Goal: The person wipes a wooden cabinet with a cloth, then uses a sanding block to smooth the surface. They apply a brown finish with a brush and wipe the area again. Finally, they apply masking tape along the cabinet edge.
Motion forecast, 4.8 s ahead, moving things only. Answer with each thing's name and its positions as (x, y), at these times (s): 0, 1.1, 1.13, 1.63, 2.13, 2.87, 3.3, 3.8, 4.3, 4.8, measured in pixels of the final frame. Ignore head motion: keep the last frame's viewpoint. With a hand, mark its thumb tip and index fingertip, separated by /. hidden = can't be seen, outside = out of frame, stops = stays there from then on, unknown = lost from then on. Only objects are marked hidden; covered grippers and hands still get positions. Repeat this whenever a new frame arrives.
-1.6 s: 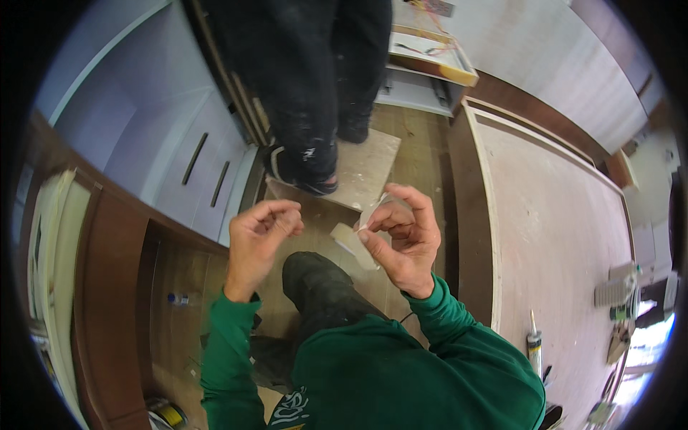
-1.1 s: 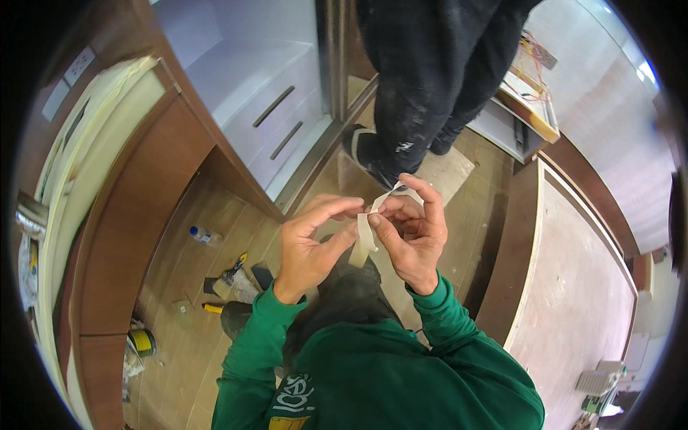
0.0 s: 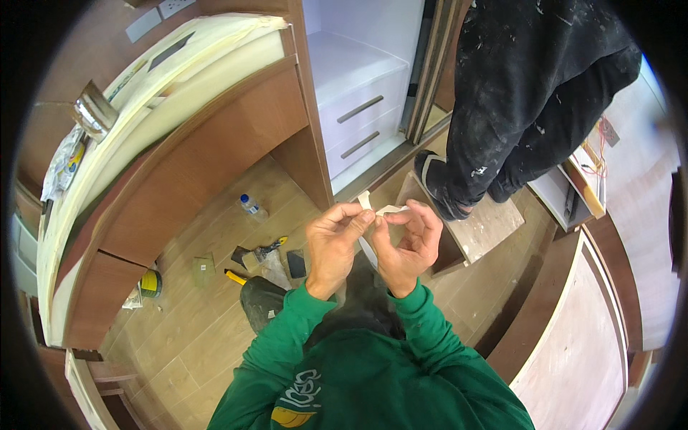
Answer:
roll of masking tape: (367, 247) (329, 243) (329, 243) (332, 240) (332, 257) (281, 296) (246, 286) (203, 237) (199, 254) (211, 251)
short strip of masking tape: (364, 201) (315, 188) (314, 187) (311, 188) (266, 196) (245, 255) (202, 271) (205, 301) stops
left hand: (368, 213)/(370, 212) (332, 210)/(325, 192) (330, 209)/(324, 191) (322, 204)/(318, 188) (273, 207)/(266, 196) (268, 265)/(249, 254) (221, 284)/(210, 272) (220, 312)/(211, 304) stops
right hand: (375, 220)/(409, 201) (348, 220)/(380, 196) (349, 220)/(381, 196) (358, 224)/(392, 200) (348, 228)/(375, 197) (287, 267)/(285, 215) (257, 250)/(259, 214) (213, 192)/(225, 171) (211, 192)/(234, 174) (209, 192)/(239, 172)

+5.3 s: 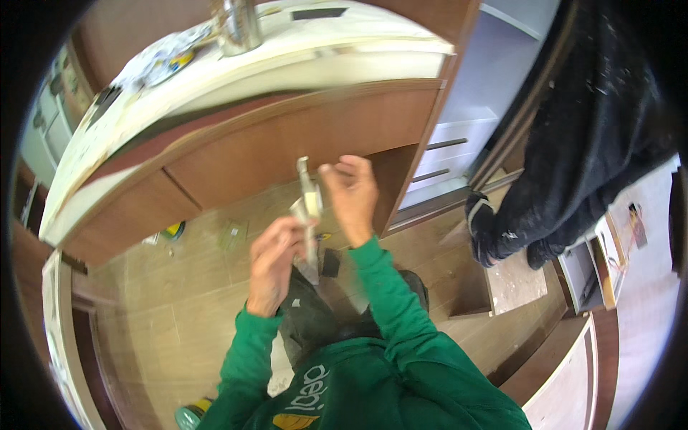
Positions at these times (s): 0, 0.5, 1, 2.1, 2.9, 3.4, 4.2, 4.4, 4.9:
short strip of masking tape: (304, 221) (360, 224) (394, 199) (415, 181) (409, 137) (426, 101) (426, 100) (426, 99) (431, 133)
left hand: (279, 234)/(302, 226) (339, 199)/(361, 204) (375, 189)/(377, 195) (400, 177)/(399, 171) (411, 132)/(407, 123) (418, 109)/(416, 101) (421, 119)/(425, 95) (420, 120)/(426, 94) (419, 126)/(434, 91)
right hand: (326, 168)/(344, 160) (366, 197)/(365, 184) (408, 194)/(409, 189) (437, 185)/(422, 177) (411, 150)/(406, 151) (426, 113)/(417, 114) (424, 116)/(417, 111) (422, 115)/(415, 111) (430, 144)/(419, 144)

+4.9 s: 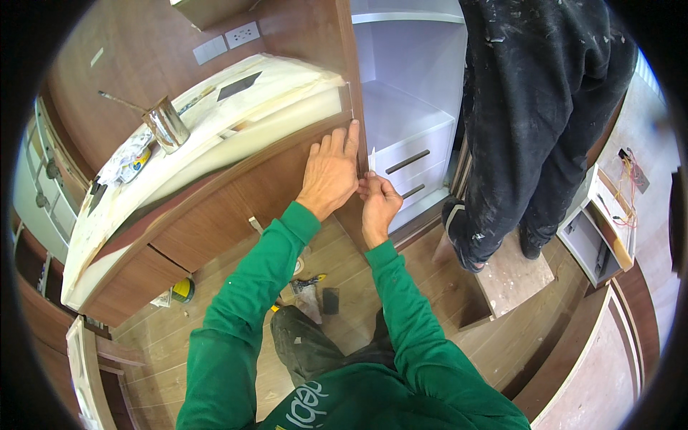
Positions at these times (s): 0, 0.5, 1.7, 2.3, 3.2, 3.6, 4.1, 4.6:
short strip of masking tape: (372, 161) (375, 163) (371, 173) (351, 138) (354, 144) (352, 132) (354, 128) hidden
left hand: (351, 160)/(354, 123) (350, 163)/(350, 125) (353, 160)/(351, 131) (331, 152)/(330, 143) (349, 157)/(346, 136) (356, 155)/(348, 133) (362, 151)/(351, 129) (363, 150)/(350, 128)
right hand: (373, 172)/(364, 176) (376, 176)/(369, 178) (371, 183)/(365, 184) (353, 151)/(347, 155) (356, 157)/(353, 156) (357, 148)/(350, 146) stops

